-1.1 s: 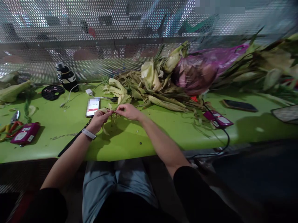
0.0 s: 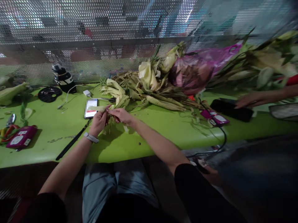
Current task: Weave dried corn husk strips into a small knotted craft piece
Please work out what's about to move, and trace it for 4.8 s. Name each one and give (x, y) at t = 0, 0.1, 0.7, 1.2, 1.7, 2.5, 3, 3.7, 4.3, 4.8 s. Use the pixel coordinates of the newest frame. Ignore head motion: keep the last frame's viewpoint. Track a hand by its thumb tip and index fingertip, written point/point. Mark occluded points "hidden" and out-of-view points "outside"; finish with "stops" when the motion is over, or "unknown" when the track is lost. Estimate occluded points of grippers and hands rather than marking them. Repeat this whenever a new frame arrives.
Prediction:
left hand: (110, 109)/(111, 107) (110, 109)/(112, 107) (109, 109)/(112, 109) (106, 109)/(110, 109) (110, 111)/(107, 115) (116, 120)/(113, 123) (109, 110)/(111, 115) (110, 110)/(108, 115) stops
right hand: (106, 111)/(113, 117) (106, 112)/(112, 117) (108, 120)/(112, 119) (109, 123)/(111, 121) (110, 108)/(110, 112) (110, 109)/(113, 111) (111, 107)/(112, 112) (110, 113)/(112, 114) (111, 114)/(113, 114) (110, 110)/(111, 111)

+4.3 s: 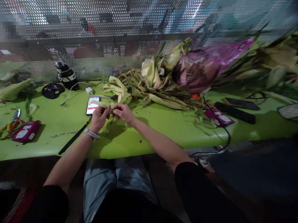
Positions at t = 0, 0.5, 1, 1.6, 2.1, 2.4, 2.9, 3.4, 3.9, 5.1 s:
woven corn husk strips: (111, 111) (112, 111) (112, 113) (113, 110) (111, 110) (113, 110) (114, 113) (117, 120) (114, 112) (112, 110)
left hand: (112, 107)/(108, 112) (110, 107)/(107, 112) (114, 111)/(113, 114) (113, 110)/(112, 117) (114, 109)/(111, 115) (112, 108)/(112, 114) (116, 114)/(115, 118) (121, 118)/(115, 123) (117, 112)/(119, 117) (108, 105)/(112, 106)
right hand: (113, 111)/(114, 112) (112, 107)/(113, 108) (111, 107)/(112, 108) (113, 106)/(112, 107) (112, 105)/(113, 105) (114, 102)/(115, 109) (113, 106)/(116, 109) (107, 112)/(114, 116) (110, 104)/(113, 110) (113, 105)/(118, 110)

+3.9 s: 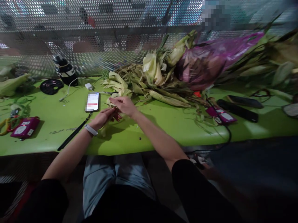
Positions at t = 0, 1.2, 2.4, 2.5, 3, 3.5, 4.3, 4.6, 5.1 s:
woven corn husk strips: (113, 108) (111, 106) (111, 108) (111, 108) (109, 110) (106, 112) (111, 104) stops
left hand: (116, 109)/(118, 114) (107, 101)/(111, 103) (109, 107)/(109, 108) (109, 107)/(109, 108) (104, 109)/(104, 108) (106, 109)/(105, 109) (111, 105)/(110, 107) (109, 105)/(109, 106) (113, 110)/(110, 112)
right hand: (109, 100)/(112, 107) (112, 101)/(117, 107) (112, 106)/(113, 106) (112, 104)/(113, 106) (111, 109)/(109, 105) (108, 114)/(106, 112) (109, 102)/(115, 107) (113, 99)/(115, 101) (111, 105)/(111, 106)

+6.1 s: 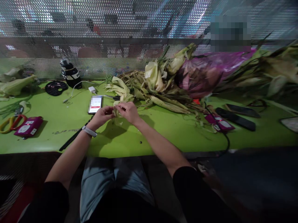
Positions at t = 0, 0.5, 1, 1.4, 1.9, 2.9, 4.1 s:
left hand: (116, 116)/(116, 111) (112, 112)/(112, 108) (114, 113)/(111, 106) (112, 112)/(110, 105) (112, 112)/(109, 105) (116, 115)/(113, 110) (111, 111)/(109, 101)
right hand: (115, 107)/(116, 110) (117, 105)/(119, 109) (114, 107)/(115, 108) (117, 115)/(116, 112) (124, 106)/(120, 100) (115, 105)/(111, 105) (115, 108)/(115, 109)

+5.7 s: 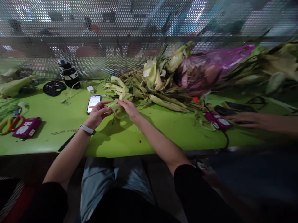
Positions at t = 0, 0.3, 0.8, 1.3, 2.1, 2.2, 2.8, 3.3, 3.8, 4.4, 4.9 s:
woven corn husk strips: (116, 109) (116, 110) (117, 110) (117, 110) (117, 112) (117, 111) (116, 111) (114, 109) (110, 109) (113, 109) (116, 111)
left hand: (110, 109)/(109, 104) (110, 110)/(108, 107) (110, 114)/(111, 108) (107, 117)/(111, 113) (113, 108)/(117, 112) (114, 108)/(118, 113) (113, 106)/(115, 112) (110, 105)/(112, 110) (106, 103)/(106, 108) (114, 107)/(113, 113) (117, 109)/(116, 113)

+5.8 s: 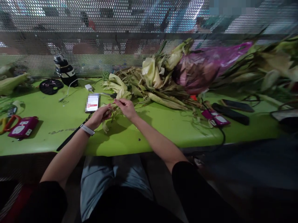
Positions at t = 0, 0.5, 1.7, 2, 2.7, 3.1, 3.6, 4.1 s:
left hand: (112, 106)/(113, 111) (116, 111)/(116, 117) (111, 106)/(111, 108) (115, 110)/(114, 112) (118, 114)/(116, 118) (121, 116)/(116, 122) (107, 103)/(111, 102) (109, 103)/(110, 103)
right hand: (114, 100)/(114, 105) (112, 101)/(113, 106) (115, 106)/(120, 110) (113, 101)/(113, 106) (110, 104)/(114, 106) (109, 104)/(110, 108) (108, 110)/(114, 117) (106, 116)/(110, 118)

